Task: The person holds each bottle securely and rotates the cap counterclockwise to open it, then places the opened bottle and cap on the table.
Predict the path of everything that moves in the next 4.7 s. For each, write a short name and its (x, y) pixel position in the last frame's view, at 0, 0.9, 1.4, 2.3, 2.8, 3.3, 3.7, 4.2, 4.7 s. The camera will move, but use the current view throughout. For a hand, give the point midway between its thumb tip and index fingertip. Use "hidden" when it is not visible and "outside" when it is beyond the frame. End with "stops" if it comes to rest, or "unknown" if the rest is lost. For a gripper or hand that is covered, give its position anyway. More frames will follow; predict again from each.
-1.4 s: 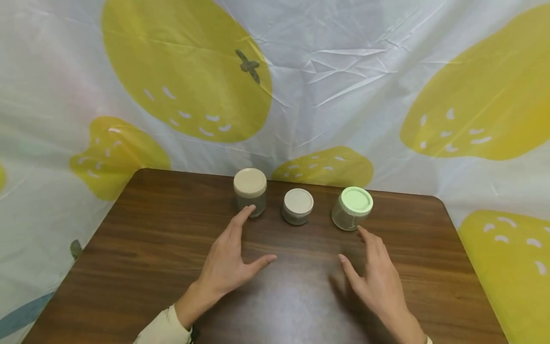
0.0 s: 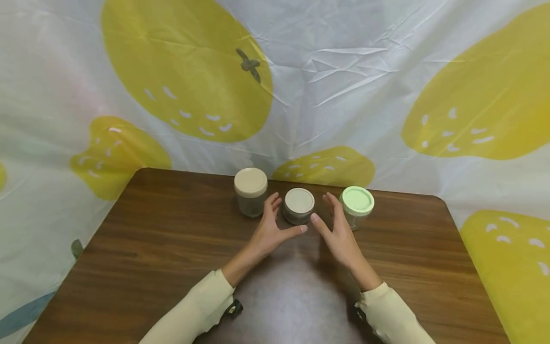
short clear glass jar: (297, 214) (297, 212) (298, 212) (306, 209) (305, 233) (299, 266) (296, 269) (298, 271) (302, 269)
off-white screw lid: (299, 201) (299, 200) (300, 200) (316, 200) (320, 225) (314, 260) (311, 265) (311, 267) (315, 264)
left hand: (292, 206) (295, 203) (297, 204) (309, 199) (320, 221) (313, 254) (309, 259) (311, 262) (317, 261)
right hand: (321, 201) (306, 196) (302, 198) (316, 199) (320, 223) (315, 255) (311, 261) (312, 255) (317, 260)

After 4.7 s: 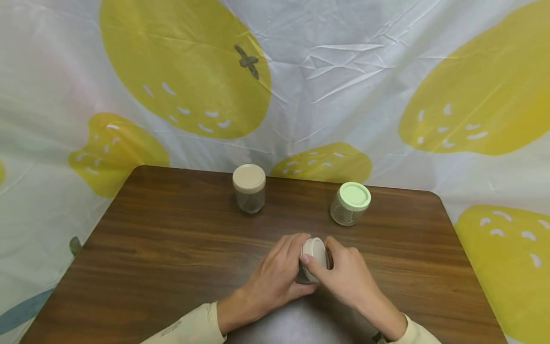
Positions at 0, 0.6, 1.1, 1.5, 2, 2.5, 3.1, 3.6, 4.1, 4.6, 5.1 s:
right hand: (315, 255) (314, 255) (310, 251) (310, 250) (310, 250) (325, 252) (315, 252) (311, 248) (311, 248) (316, 236) (318, 250)

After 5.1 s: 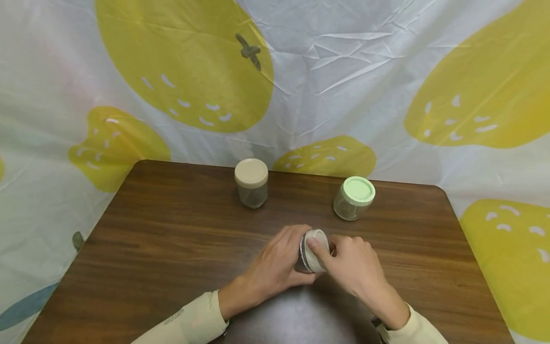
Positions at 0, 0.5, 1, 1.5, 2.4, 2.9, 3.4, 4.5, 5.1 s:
short clear glass jar: (301, 254) (298, 250) (297, 246) (296, 240) (296, 231) (293, 222) (294, 210) (298, 202) (299, 202)
off-white screw lid: (316, 250) (316, 247) (319, 244) (329, 238) (331, 239) (331, 238) (325, 237) (307, 237) (303, 235)
left hand: (315, 247) (312, 245) (308, 241) (305, 236) (303, 227) (300, 219) (299, 206) (304, 196) (304, 196)
right hand: (322, 245) (316, 243) (318, 239) (327, 232) (331, 238) (331, 237) (325, 237) (309, 235) (306, 236)

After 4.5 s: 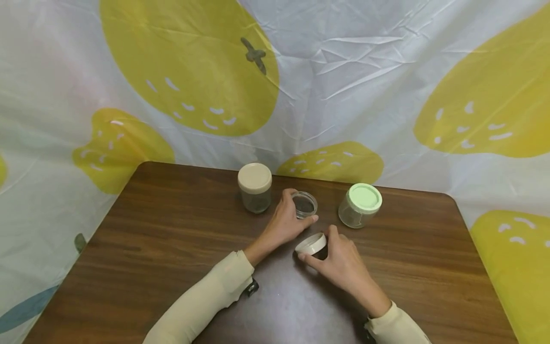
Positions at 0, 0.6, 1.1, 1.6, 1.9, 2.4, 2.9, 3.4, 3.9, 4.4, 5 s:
off-white screw lid: (311, 245) (305, 242) (306, 247) (306, 248) (300, 246) stops
left hand: (308, 202) (308, 201) (308, 202) (307, 203) (308, 200) (332, 200) (356, 200) stops
right hand: (313, 242) (310, 243) (310, 244) (309, 243) (310, 245) (342, 238) (385, 214) (380, 198) (373, 193) (363, 195) (363, 194)

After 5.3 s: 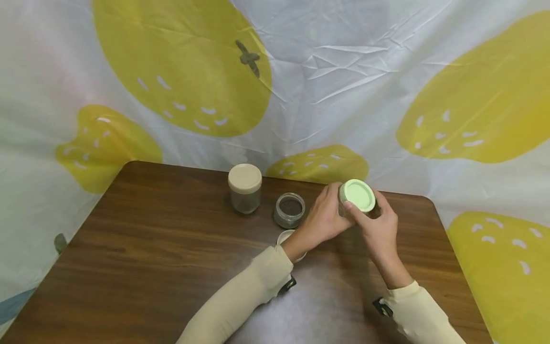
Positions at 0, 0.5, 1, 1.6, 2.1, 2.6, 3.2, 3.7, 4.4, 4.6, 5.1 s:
taller clear jar: (346, 205) (345, 205) (322, 223) (292, 251) (293, 268) stops
light green screw lid: (358, 196) (363, 198) (340, 220) (309, 248) (309, 264) (309, 262) (311, 261) (315, 260) (315, 266) stops
left hand: (349, 200) (353, 200) (330, 219) (303, 245) (305, 262) stops
right hand: (353, 192) (358, 195) (336, 217) (309, 242) (307, 257) (309, 255) (309, 253) (310, 250) (310, 254) stops

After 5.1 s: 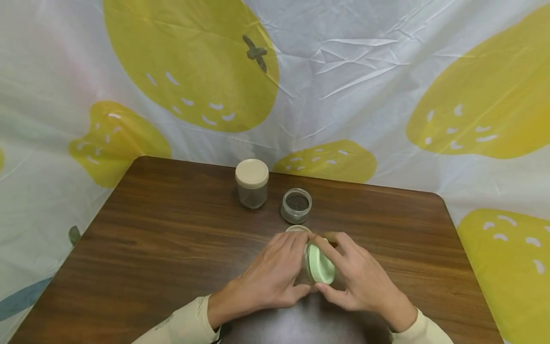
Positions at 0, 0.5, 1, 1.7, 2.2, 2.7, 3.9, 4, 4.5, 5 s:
taller clear jar: (302, 265) (303, 260) (301, 259) (303, 259) (301, 259) (302, 256) (306, 251) (307, 249) (317, 240) (327, 229)
light green screw lid: (321, 263) (322, 257) (319, 256) (322, 257) (320, 258) (321, 253) (330, 252) (335, 250) (349, 253) (355, 252)
left hand: (315, 255) (313, 255) (313, 254) (312, 253) (312, 252) (310, 251) (313, 248) (314, 246) (320, 235) (330, 225)
right hand: (315, 253) (323, 245) (323, 256) (320, 255) (315, 252) (317, 243) (326, 247) (331, 246) (346, 249) (354, 248)

